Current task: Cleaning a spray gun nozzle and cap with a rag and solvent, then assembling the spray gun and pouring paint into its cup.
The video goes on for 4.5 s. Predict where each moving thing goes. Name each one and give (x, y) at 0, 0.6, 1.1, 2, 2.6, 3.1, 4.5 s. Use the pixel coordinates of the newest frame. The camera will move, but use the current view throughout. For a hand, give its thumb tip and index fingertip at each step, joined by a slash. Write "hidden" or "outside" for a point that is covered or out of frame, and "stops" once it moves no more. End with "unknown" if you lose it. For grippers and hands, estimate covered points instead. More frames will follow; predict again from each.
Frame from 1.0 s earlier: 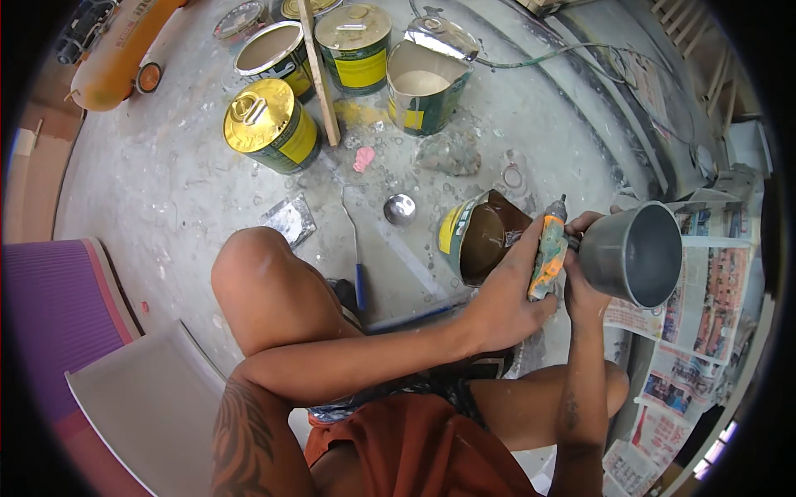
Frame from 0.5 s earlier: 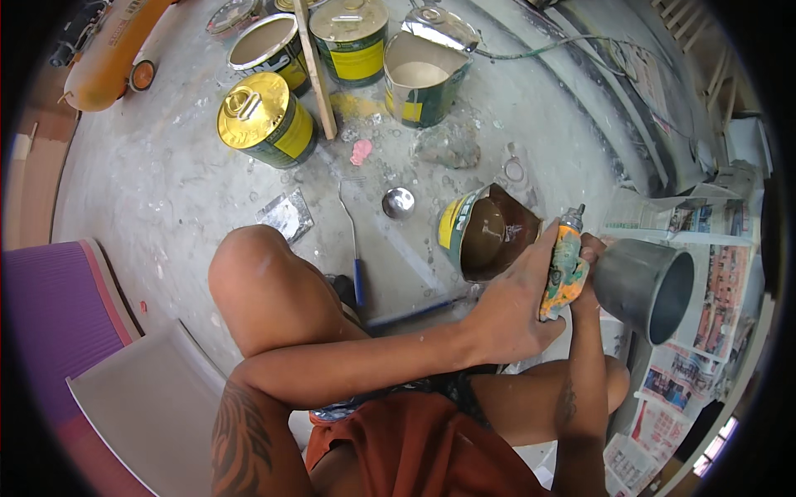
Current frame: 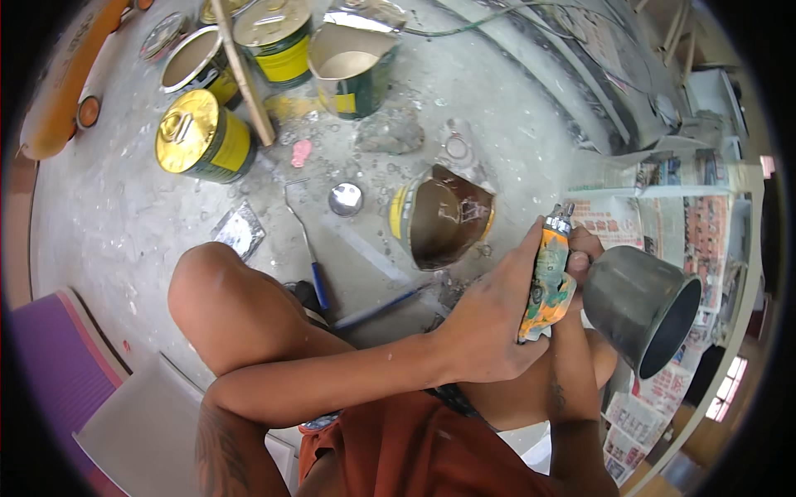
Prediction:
paint-stained spray gun with grey cup: (551, 276) (552, 294) (598, 258) (318, 194) (354, 247) (390, 229) (415, 228)
cut-open green and yellow can of brown paint: (442, 216) (442, 216) (442, 216) (444, 217) (547, 164) (577, 176) (629, 195)
left hand: (535, 325)/(534, 215) (531, 333)/(537, 227) (536, 342)/(567, 222) (326, 207)/(323, 190) (355, 258)/(358, 239) (394, 244)/(396, 229) (420, 239)/(422, 226)
right hand: (569, 251)/(559, 247) (559, 259)/(555, 263) (621, 222)/(591, 225) (475, 222)/(464, 224) (559, 188)/(545, 176) (593, 193)/(605, 161) (628, 200)/(635, 179)

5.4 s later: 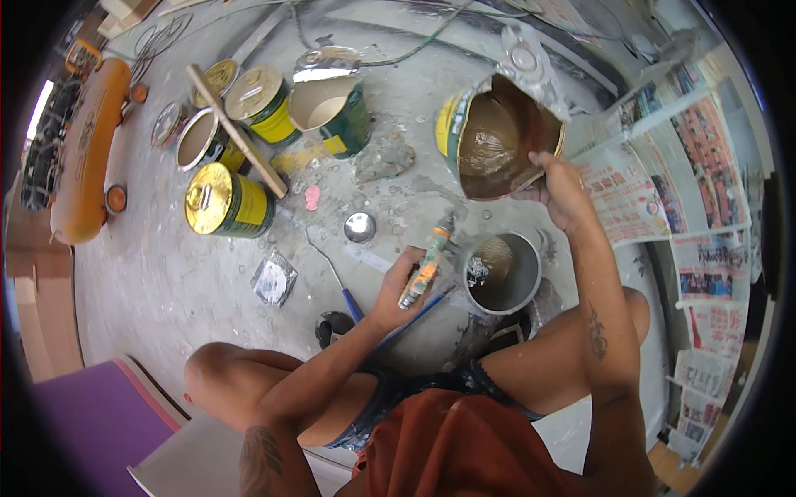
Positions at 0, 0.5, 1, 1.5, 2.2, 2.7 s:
paint-stained spray gun with grey cup: (429, 263) (417, 277) (220, 228) (282, 250) (266, 237) (237, 230)
cut-open green and yellow can of brown paint: (500, 137) (439, 162) (419, 170) stops
round shiny metal cup lid: (359, 226) (359, 226) (358, 227) (340, 163) (231, 193) (230, 164)
left hand: (430, 273)/(429, 254) (414, 288)/(404, 264) (243, 234)/(235, 207) (293, 257)/(289, 250) (274, 243)/(265, 236) (254, 231)/(237, 218)
right hand: (536, 150)/(522, 148) (478, 170)/(468, 174) (370, 267)/(359, 233) (309, 174)/(337, 153) (251, 215)/(195, 202) (224, 85)/(212, 78)

